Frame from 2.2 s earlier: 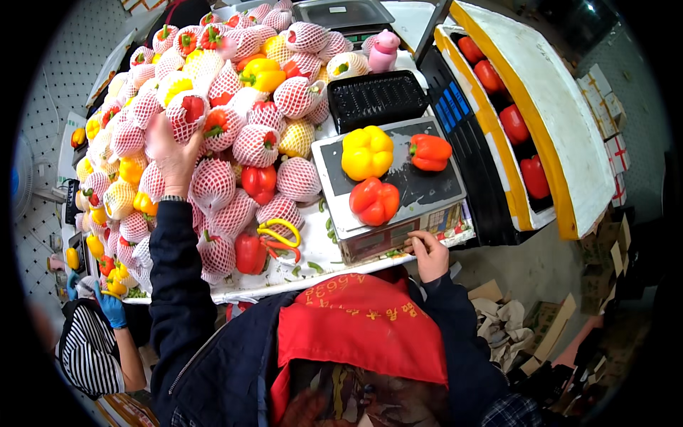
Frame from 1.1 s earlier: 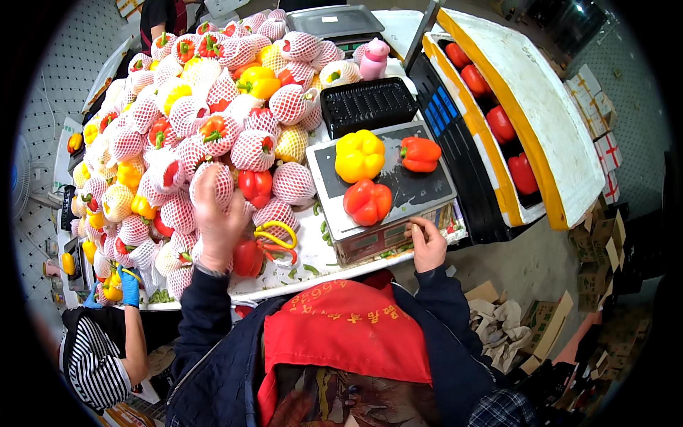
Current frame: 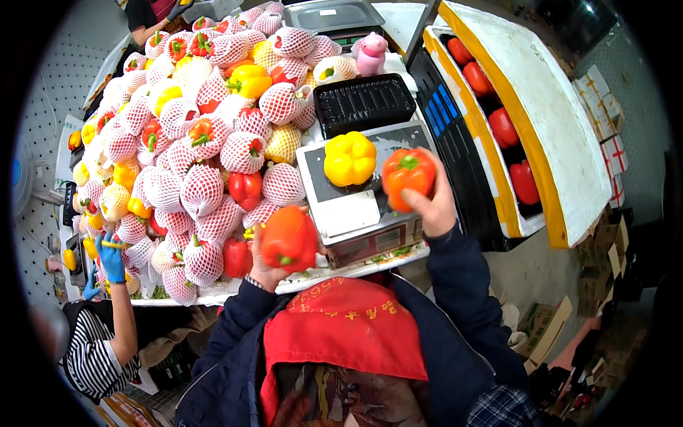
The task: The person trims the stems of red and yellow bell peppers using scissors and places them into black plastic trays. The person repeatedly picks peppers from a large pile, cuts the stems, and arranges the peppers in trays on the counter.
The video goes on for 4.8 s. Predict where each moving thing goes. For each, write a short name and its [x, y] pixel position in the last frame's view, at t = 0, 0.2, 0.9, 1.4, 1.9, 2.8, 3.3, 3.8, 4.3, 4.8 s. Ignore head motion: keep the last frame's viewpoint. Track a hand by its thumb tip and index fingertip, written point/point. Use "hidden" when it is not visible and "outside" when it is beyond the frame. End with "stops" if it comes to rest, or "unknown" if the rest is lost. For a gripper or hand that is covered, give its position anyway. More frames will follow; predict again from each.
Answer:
yellow bell pepper: [350, 159] [350, 159] [350, 159] [340, 157] [383, 128] [395, 155] stops
orange-red bell pepper: [409, 178] [343, 236] [265, 273] [258, 281] [262, 277] [283, 257] [319, 202] [336, 178] [348, 177] [348, 177]
large orange-red bell pepper: [289, 239] [271, 288] [249, 315] [245, 323] [245, 319] [262, 301] [276, 295] [265, 286] [263, 261] [306, 247]
left hand: [247, 220]/[306, 212] [244, 241]/[289, 255] [237, 274]/[275, 267] [230, 281]/[268, 275] [231, 277]/[272, 274] [250, 242]/[298, 246] [260, 250]/[312, 250] [240, 275]/[282, 256] [234, 238]/[272, 234] [271, 225]/[298, 222]
right hand: [405, 194]/[419, 152] [338, 270]/[349, 203] [329, 152]/[351, 101] [334, 182]/[329, 138] [351, 148]/[386, 78] [334, 201]/[338, 145] [317, 228]/[312, 171] [339, 194]/[327, 157] [392, 185]/[389, 172] [328, 268]/[333, 221]

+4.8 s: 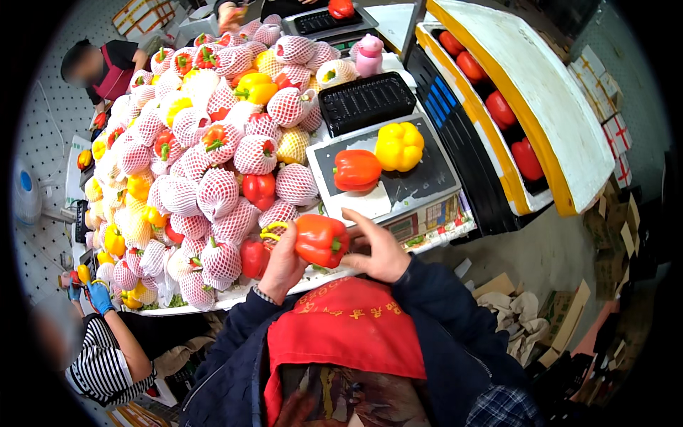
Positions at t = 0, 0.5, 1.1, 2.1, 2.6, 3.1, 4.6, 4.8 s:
large orange-red bell pepper: [321, 240] [368, 222] [372, 238] [439, 165] [451, 164] [443, 165] [307, 255] [284, 257]
left hand: [286, 222]/[312, 218] [308, 227]/[321, 226] [358, 223]/[363, 210] [311, 246]/[311, 263] [300, 248]/[301, 266] [297, 247]/[301, 265] [304, 264]/[293, 236] [283, 268]/[269, 238]
right hand: [344, 257]/[346, 211] [382, 233]/[381, 199] [396, 260]/[382, 208] [432, 184]/[458, 156] [457, 189]/[474, 176] [458, 172]/[475, 161] [318, 271]/[306, 234] [306, 271]/[282, 235]

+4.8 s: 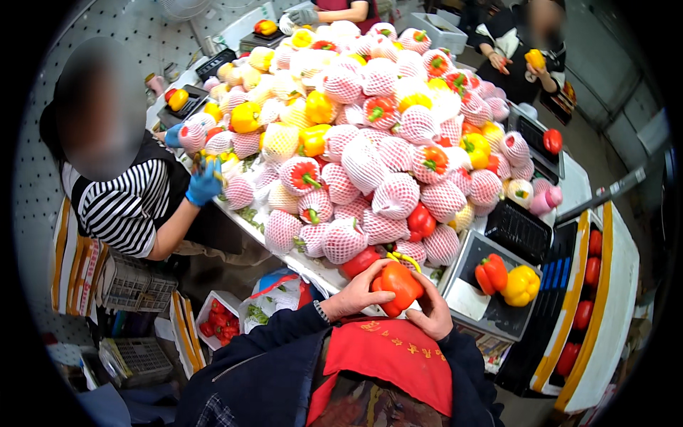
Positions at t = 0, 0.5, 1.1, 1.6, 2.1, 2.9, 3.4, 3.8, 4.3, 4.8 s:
large orange-red bell pepper: [397, 287] [343, 205] stops
red bell pepper with green stem: [303, 176] [303, 176] [303, 177] [295, 170] [390, 238] [405, 267] [414, 269] [361, 268] [360, 282] [364, 275]
white foam net sleeve: [299, 175] [299, 175] [301, 172] [300, 164] [392, 226] [376, 291] [369, 301] [364, 308] stops
yellow and red handled scissors: [401, 262] [401, 262] [401, 262] [401, 262] hidden hidden hidden [396, 267] [404, 271] [412, 311]
left hand: [394, 297]/[394, 262] [344, 215]/[330, 183] [307, 180]/[284, 162] [288, 162]/[289, 156] [382, 235]/[389, 209] [385, 244]/[398, 257] [410, 298]/[403, 247] [350, 266]/[357, 244] [345, 274]/[353, 258] [337, 254]/[370, 259]
right hand: [406, 312]/[412, 273] [413, 272]/[407, 264] [416, 270]/[410, 265] [421, 259]/[416, 251] [418, 224]/[408, 215] [399, 286]/[420, 241] [440, 270]/[423, 256] [401, 286]/[408, 266] [397, 290]/[398, 261] [410, 322]/[412, 296]

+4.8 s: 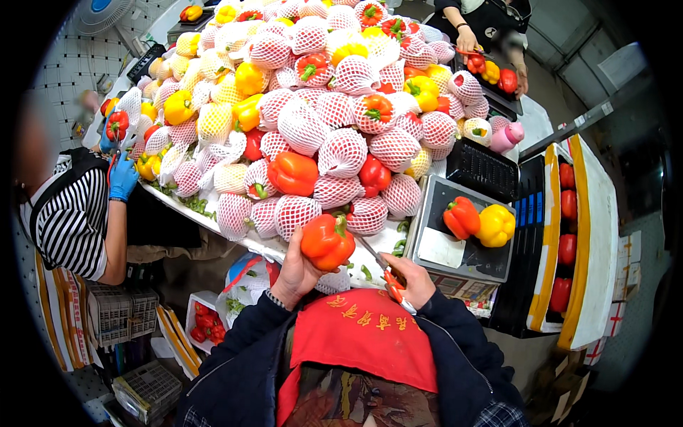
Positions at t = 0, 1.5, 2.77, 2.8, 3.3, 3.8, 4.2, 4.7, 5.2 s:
red bell pepper with green stem: [328, 242] [342, 258] [497, 265] [498, 264] [499, 263] [499, 265] [494, 262] [500, 265] [500, 265]
yellow and red handled scissors: [386, 271] [370, 246] [381, 250] stops
left hand: [293, 226]/[331, 225] [331, 245]/[343, 242] [393, 263]/[393, 261] [392, 263]/[393, 262] [391, 264]/[392, 265] [390, 259]/[391, 260] [392, 254]/[393, 256] [382, 250]/[382, 251] [371, 254]/[373, 255]
right hand: [386, 283]/[383, 255] [364, 255]/[366, 240] [489, 271]/[521, 262] [490, 271]/[522, 264] [502, 287]/[510, 283] [499, 273]/[512, 268] [501, 265]/[509, 259] [491, 193]/[491, 188] [485, 195]/[482, 192]

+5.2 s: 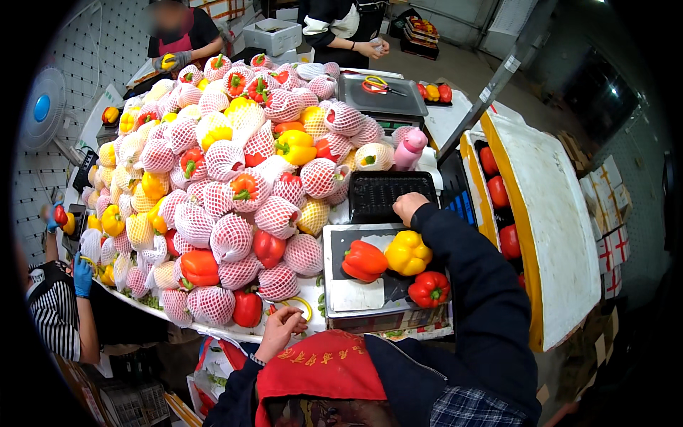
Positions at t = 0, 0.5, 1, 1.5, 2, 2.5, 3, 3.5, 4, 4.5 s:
orange-red bell pepper: [364, 262] [364, 262] [364, 262] [364, 262] [364, 262] [364, 262] [357, 255] [267, 295] [269, 297] [279, 300]
black plastic tray: [393, 196] [391, 196] [391, 197] [392, 195] [393, 196] [315, 263] [269, 254] [292, 279] [299, 278] [319, 285]
left hand: [298, 314]/[302, 313] [294, 315]/[298, 314] [293, 314]/[297, 315] [292, 312]/[296, 312] [292, 310]/[296, 310] [281, 281]/[284, 264] [236, 279]/[238, 268] [263, 309]/[258, 272] [254, 299]/[262, 280] [264, 298]/[277, 283]
right hand: [405, 215]/[402, 213] [400, 214]/[399, 212] [396, 215]/[397, 214] [397, 214]/[394, 213] [400, 209]/[399, 206] [345, 298]/[335, 288] [356, 271]/[358, 233] [272, 313]/[283, 266] [333, 288]/[334, 254] [397, 263]/[406, 221]

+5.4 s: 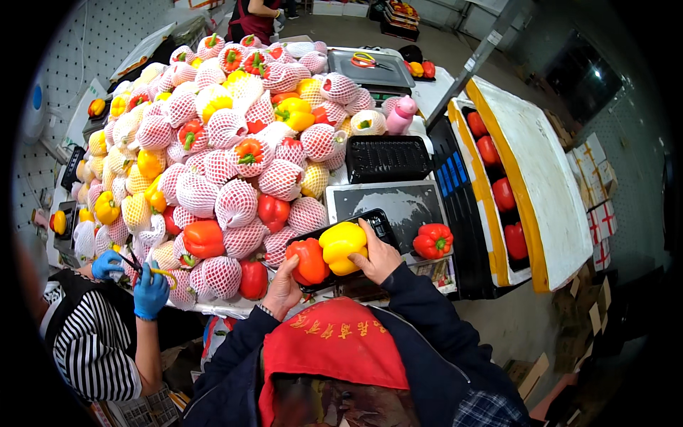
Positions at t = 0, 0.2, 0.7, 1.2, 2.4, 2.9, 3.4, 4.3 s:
yellow bell pepper: [344, 248] [343, 246] [334, 236] hidden [368, 212] [512, 119] [516, 104] [514, 109]
orange-red bell pepper: [307, 262] [307, 262] [305, 261] hidden [328, 224] [493, 113] [505, 97] [505, 100]
red bell pepper with green stem: [433, 241] [433, 241] [434, 240] [430, 231] [413, 221] [547, 137] [540, 118] [533, 118]
black plastic tray: [341, 250] [343, 250] [345, 247] hidden [378, 228] [528, 134] [524, 114] [520, 113]
right hand: [347, 254]/[364, 220] [350, 252]/[369, 218] [429, 252]/[461, 222] [426, 239]/[447, 214] [416, 225]/[430, 201] [560, 130]/[555, 127] [549, 109]/[543, 111] [546, 119]/[548, 122]

